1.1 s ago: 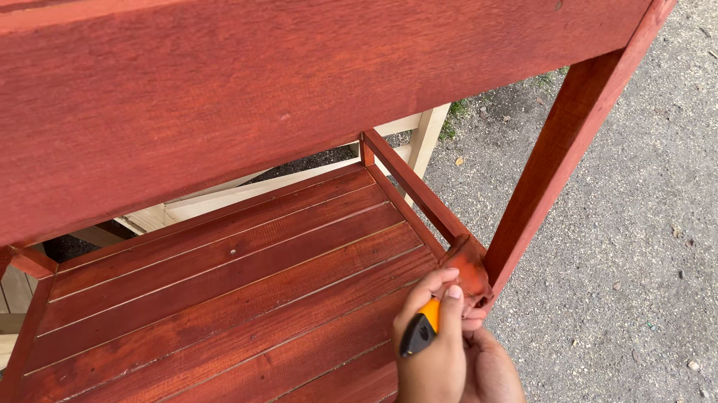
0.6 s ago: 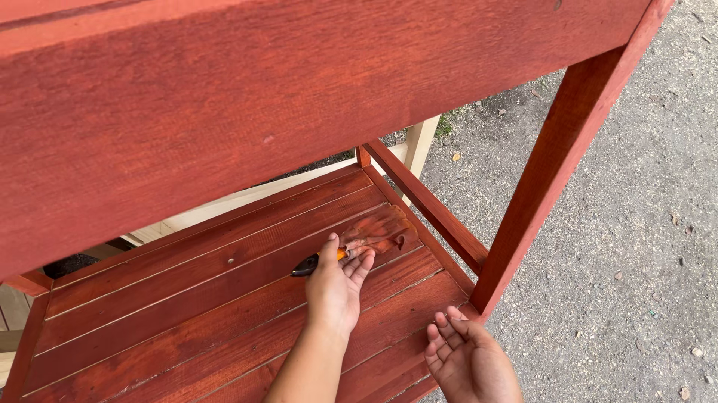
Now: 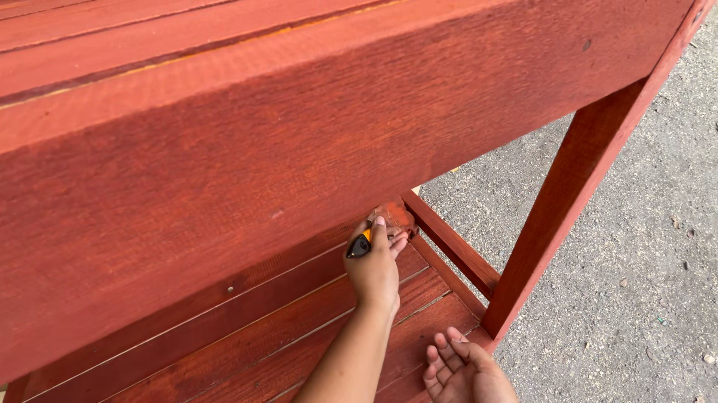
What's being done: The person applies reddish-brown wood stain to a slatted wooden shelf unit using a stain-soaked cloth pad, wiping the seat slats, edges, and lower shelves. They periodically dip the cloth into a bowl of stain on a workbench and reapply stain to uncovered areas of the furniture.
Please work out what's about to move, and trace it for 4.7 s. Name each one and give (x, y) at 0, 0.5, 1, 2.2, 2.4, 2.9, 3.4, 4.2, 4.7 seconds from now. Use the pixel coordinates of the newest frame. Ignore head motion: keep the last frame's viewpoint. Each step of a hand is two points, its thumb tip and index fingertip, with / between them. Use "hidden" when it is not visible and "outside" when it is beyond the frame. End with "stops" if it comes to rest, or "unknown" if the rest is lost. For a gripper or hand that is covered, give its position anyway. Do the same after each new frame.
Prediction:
cloth-wrapped brush with yellow and black handle: (379, 228) (364, 220) (346, 193) (429, 323) (372, 262) (409, 314) (402, 318) outside hidden
left hand: (378, 222)/(382, 217) (363, 212)/(371, 213) (348, 185)/(344, 178) (431, 326)/(438, 308) (375, 262)/(379, 253) (414, 324)/(414, 303) (393, 326)/(397, 309) outside unknown
right hand: (457, 340)/(448, 333) (432, 332)/(424, 326) (436, 326)/(426, 319) (474, 358)/(464, 354) (494, 366)/(483, 362) (518, 391)/(503, 385) (505, 379)/(492, 376) (297, 369)/(284, 364) outside

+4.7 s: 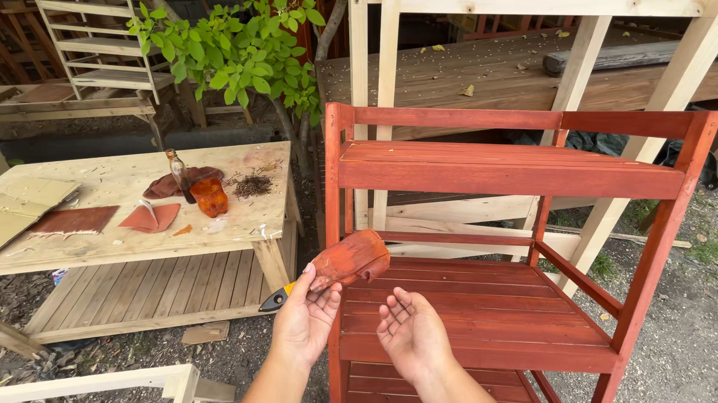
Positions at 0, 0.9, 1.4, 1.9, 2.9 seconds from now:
cloth-wrapped brush with yellow and black handle: (330, 269) (192, 192) (204, 187) (225, 206) (221, 209)
left hand: (308, 269)/(315, 279) (179, 187)/(188, 190) (207, 184)/(202, 185) (228, 205)/(223, 203) (225, 207)/(219, 210)
right hand: (404, 295)/(397, 295) (307, 236)/(305, 240) (300, 235)/(296, 238) (321, 245)/(318, 249) (312, 242)/(306, 245)

